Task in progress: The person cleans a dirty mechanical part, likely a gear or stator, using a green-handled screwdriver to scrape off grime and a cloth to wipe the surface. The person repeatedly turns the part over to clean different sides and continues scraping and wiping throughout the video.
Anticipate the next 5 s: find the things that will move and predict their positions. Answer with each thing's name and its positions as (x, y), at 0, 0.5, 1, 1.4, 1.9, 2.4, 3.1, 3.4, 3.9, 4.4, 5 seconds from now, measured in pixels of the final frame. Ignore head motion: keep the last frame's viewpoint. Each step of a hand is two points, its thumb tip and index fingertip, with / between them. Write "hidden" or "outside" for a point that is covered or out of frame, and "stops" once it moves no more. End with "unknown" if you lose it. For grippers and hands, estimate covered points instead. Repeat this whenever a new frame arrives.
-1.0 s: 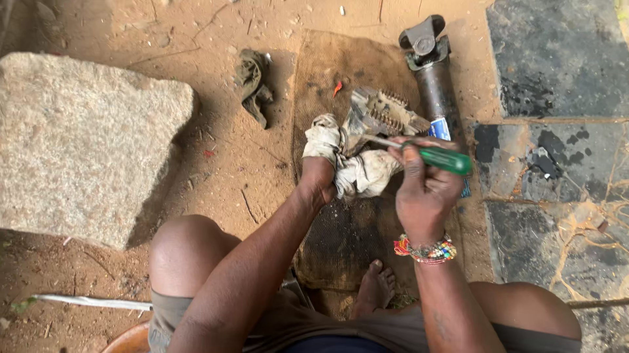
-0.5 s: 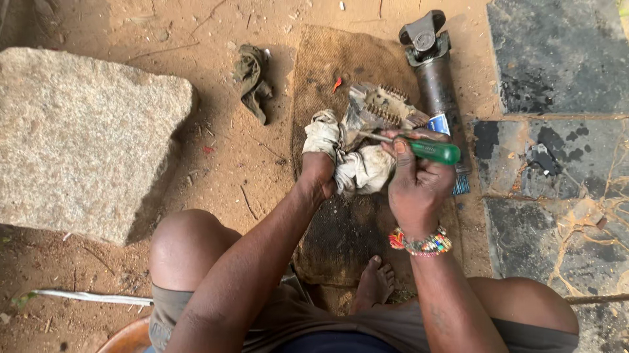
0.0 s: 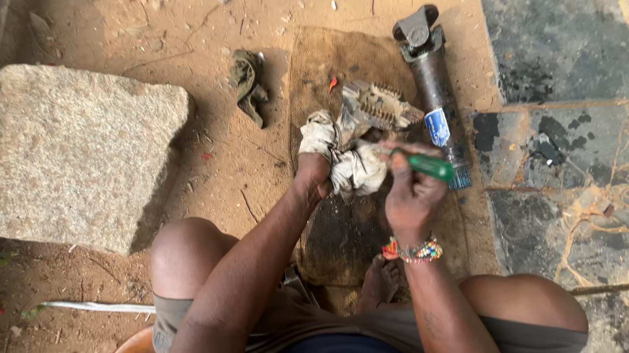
green-handled screwdriver: (411, 161) (412, 161) (412, 166) (409, 179) (399, 178) (415, 153) (406, 178) (410, 165) (396, 179) (404, 183) hidden
dirty white cloth: (341, 159) (341, 160) (341, 160) (341, 164) (342, 161) (353, 178) (356, 146) (361, 145) (359, 145) (359, 152) (348, 161)
left hand: (327, 128)/(351, 131) (323, 131)/(346, 131) (324, 130)/(343, 133) (318, 142)/(334, 140) (330, 165)/(335, 164) (350, 191)/(358, 182) (370, 147)/(351, 126) (370, 144)/(354, 127) (364, 142)/(353, 133) (363, 149)/(351, 143) (313, 173)/(311, 173)
right hand: (393, 153)/(391, 147) (390, 157)/(389, 153) (395, 165)/(399, 156) (398, 171)/(404, 167) (398, 175)/(401, 167) (410, 151)/(414, 145) (404, 174)/(406, 167) (405, 160)/(409, 156) (391, 174)/(395, 166) (395, 177)/(400, 173) (382, 196)/(396, 192)

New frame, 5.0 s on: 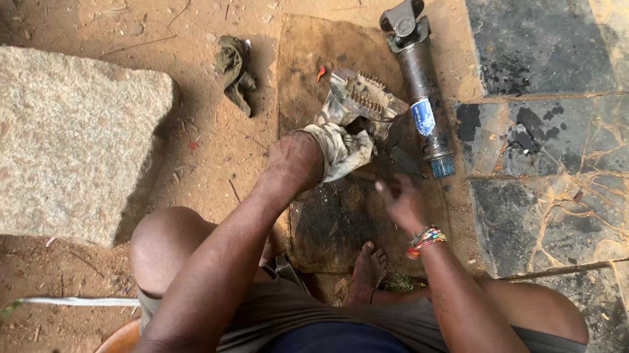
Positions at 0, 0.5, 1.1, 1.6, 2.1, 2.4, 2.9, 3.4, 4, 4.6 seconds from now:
dirty white cloth: (341, 150) (361, 188) (370, 152) (375, 152) (345, 184) (356, 172) (373, 168) (460, 133) (394, 163) (362, 171)
toothed metal yoke part: (364, 106) (364, 106) (378, 110) (377, 118) (369, 120) (373, 118) (377, 119) (375, 114) (379, 114) (374, 119)
left hand: (306, 163)/(303, 163) (342, 225)/(346, 215) (390, 128)/(363, 91) (388, 128)/(367, 99) (385, 125)/(365, 99) (386, 126)/(364, 97) (389, 132)/(367, 99) (392, 131)/(375, 105) (392, 133)/(374, 107) (386, 130)/(367, 102)
right hand: (375, 185)/(389, 181) (366, 173)/(360, 172) (343, 182)/(355, 173) (342, 171)/(360, 150) (362, 171)/(370, 151) (355, 174)/(355, 171) (311, 187)/(313, 188) (408, 160)/(405, 153) (344, 186)/(336, 172) (309, 197)/(311, 199)

